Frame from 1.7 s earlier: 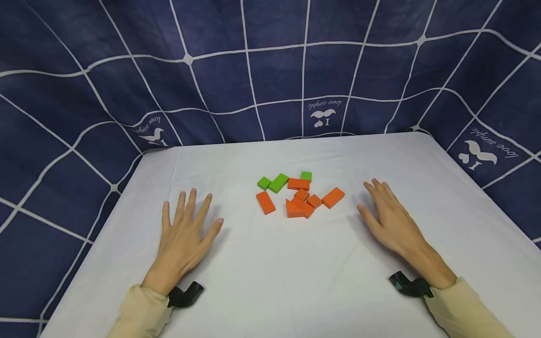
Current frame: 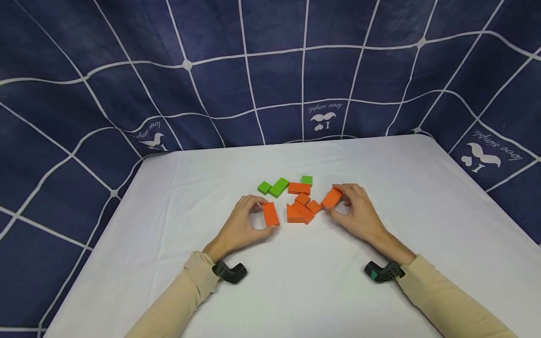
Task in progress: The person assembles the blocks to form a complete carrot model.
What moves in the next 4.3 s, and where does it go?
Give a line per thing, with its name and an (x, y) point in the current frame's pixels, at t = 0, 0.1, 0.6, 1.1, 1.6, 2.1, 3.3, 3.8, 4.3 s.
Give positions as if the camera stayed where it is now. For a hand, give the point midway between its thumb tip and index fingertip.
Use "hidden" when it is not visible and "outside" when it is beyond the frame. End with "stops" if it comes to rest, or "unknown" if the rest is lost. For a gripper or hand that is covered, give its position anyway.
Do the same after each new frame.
orange rectangular block: (270, 214) (273, 219) (289, 244) (287, 242) stops
orange rectangular block: (331, 198) (332, 197) (309, 227) (300, 243) (301, 244) (299, 240) stops
left hand: (268, 218) (272, 224) (286, 248) (288, 247) (289, 245) stops
right hand: (329, 199) (329, 199) (306, 229) (297, 248) (295, 249) (294, 245) (317, 213) (307, 216) (312, 217)

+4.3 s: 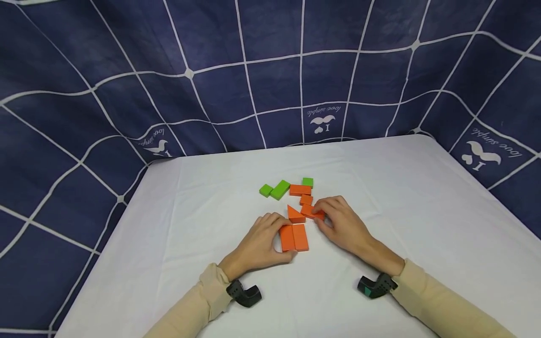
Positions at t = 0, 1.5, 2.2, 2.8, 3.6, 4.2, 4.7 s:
orange rectangular block: (312, 213) (313, 235) stops
right hand: (313, 218) (303, 241) (303, 241) (302, 242) (302, 238) (304, 234) (304, 233)

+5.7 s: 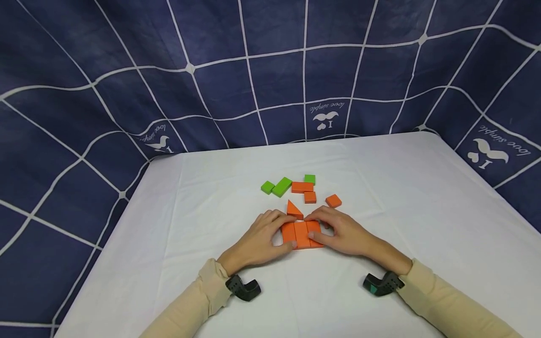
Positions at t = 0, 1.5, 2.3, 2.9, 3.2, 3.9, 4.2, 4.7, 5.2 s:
small orange square block: (333, 201) (333, 200) (311, 236) (305, 255) stops
right hand: (305, 231) (334, 199) (309, 239) (301, 260) (301, 261) (298, 261) (298, 262) (300, 248) (302, 243)

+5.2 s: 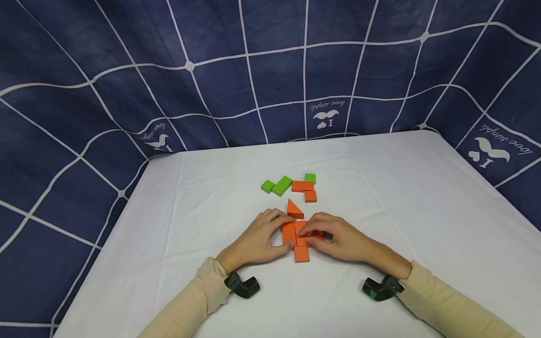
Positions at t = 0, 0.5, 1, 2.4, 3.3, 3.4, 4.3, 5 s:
small orange square block: (310, 196) (310, 196) (310, 196) (310, 196) (314, 200) (316, 203) (319, 250) (314, 254)
right hand: (302, 242) (303, 242) (303, 242) (316, 210) (321, 209) (321, 209) (318, 255) (314, 260)

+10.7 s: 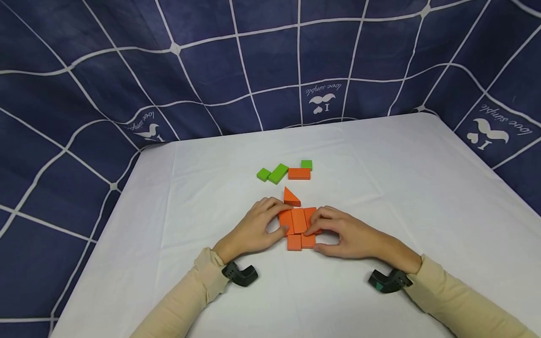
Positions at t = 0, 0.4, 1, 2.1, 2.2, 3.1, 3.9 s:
orange rectangular block: (299, 174) (299, 174) (299, 174) (299, 174) (296, 175) (315, 202) (299, 258)
right hand: (308, 247) (308, 247) (307, 230) (288, 193) (289, 183) (316, 206) (303, 264)

